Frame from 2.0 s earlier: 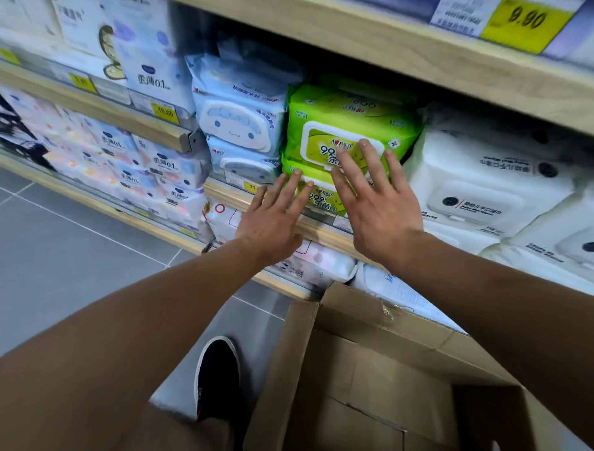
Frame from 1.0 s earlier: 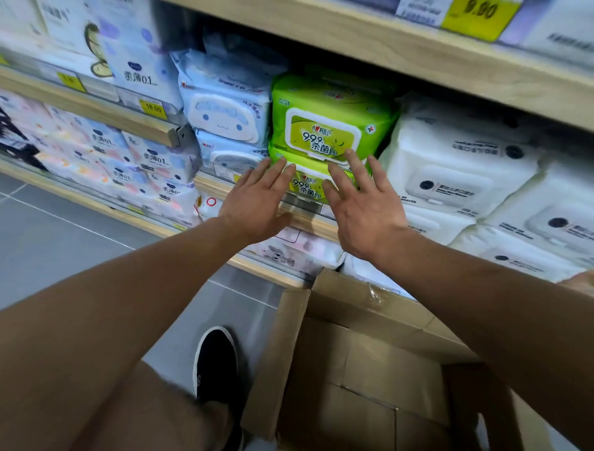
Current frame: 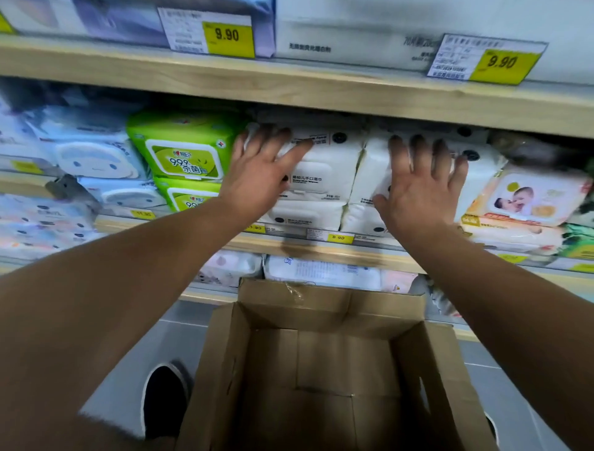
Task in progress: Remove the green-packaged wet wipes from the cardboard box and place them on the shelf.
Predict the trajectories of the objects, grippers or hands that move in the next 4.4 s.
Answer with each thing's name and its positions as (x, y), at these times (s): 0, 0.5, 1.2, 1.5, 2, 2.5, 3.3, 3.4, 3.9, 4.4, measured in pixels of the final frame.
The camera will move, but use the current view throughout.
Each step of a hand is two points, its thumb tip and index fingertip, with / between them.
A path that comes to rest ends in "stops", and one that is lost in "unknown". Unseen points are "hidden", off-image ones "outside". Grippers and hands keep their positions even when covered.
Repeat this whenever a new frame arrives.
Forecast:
left hand: (282, 185)/(304, 141) (331, 187)/(344, 132) (324, 189)/(338, 135) (299, 233)/(308, 181) (291, 218)/(301, 176) (298, 225)/(301, 176) (479, 324)/(489, 280) (489, 330)/(498, 288) (472, 311)/(459, 278) (464, 305)/(458, 271)
right hand: (379, 193)/(400, 137) (386, 198)/(396, 143) (394, 203)/(409, 143) (406, 242)/(425, 186) (409, 224)/(434, 180) (402, 234)/(433, 182) (541, 356)/(553, 308) (543, 360)/(555, 314) (510, 333)/(529, 304) (484, 317)/(502, 287)

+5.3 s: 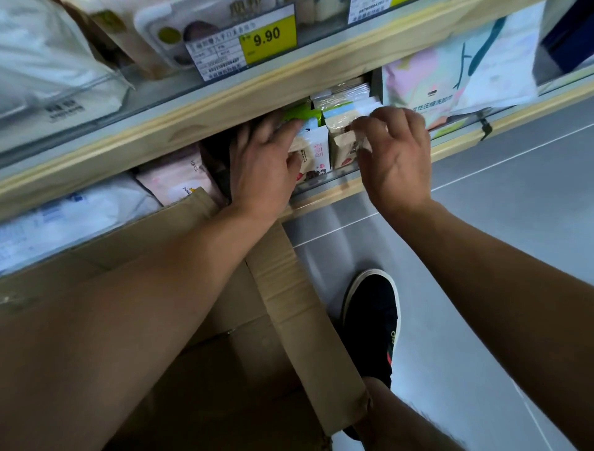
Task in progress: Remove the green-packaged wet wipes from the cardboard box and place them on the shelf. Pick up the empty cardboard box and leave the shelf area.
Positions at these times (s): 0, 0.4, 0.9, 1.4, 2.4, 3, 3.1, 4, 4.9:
small beige and white tissue pack: (312, 153) (314, 154) (303, 156) (303, 151) (308, 143) (297, 153) stops
small beige and white tissue pack: (346, 144) (346, 139) (348, 142) (350, 146) (344, 137) (351, 131) stops
left hand: (294, 155)/(296, 122) (300, 152)/(306, 127) (294, 170)/(270, 122) (309, 213)/(317, 150) (323, 193)/(315, 135) (215, 372)/(176, 254) outside/(101, 344) outside outside
right hand: (366, 149)/(361, 124) (365, 132)/(366, 108) (325, 170)/(327, 119) (355, 177)/(353, 139) (354, 185)/(357, 124) (281, 350)/(278, 234) (238, 423)/(226, 297) (103, 425)/(96, 350) (232, 336)/(244, 277)

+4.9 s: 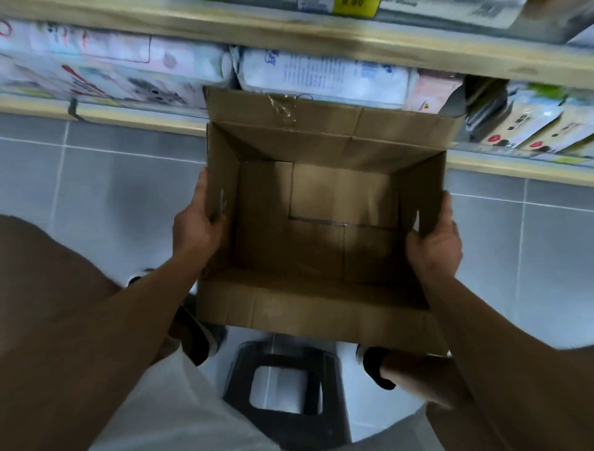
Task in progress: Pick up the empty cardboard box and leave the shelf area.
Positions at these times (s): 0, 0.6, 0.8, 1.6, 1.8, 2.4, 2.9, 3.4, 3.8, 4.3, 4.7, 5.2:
open brown cardboard box: (320, 221) (177, 246) outside hidden hidden hidden hidden hidden hidden hidden hidden hidden
left hand: (223, 208)/(199, 166) outside unknown
right hand: (414, 224)/(451, 191) (414, 130)/outside unknown

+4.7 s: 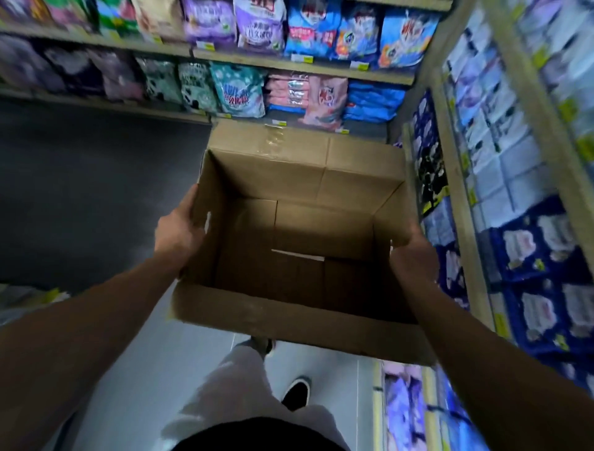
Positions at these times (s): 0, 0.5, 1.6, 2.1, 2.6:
open brown cardboard box: (300, 246) (326, 131) (333, 130) (330, 154) (332, 151)
left hand: (206, 214)/(195, 182) (261, 103)/(254, 82) (293, 121)/(292, 107) (298, 147)/(300, 135) (304, 145)/(302, 136)
right hand: (400, 246)/(412, 213) (400, 130)/(409, 107) (372, 136)/(377, 124) (362, 158)/(367, 151) (355, 160)/(366, 151)

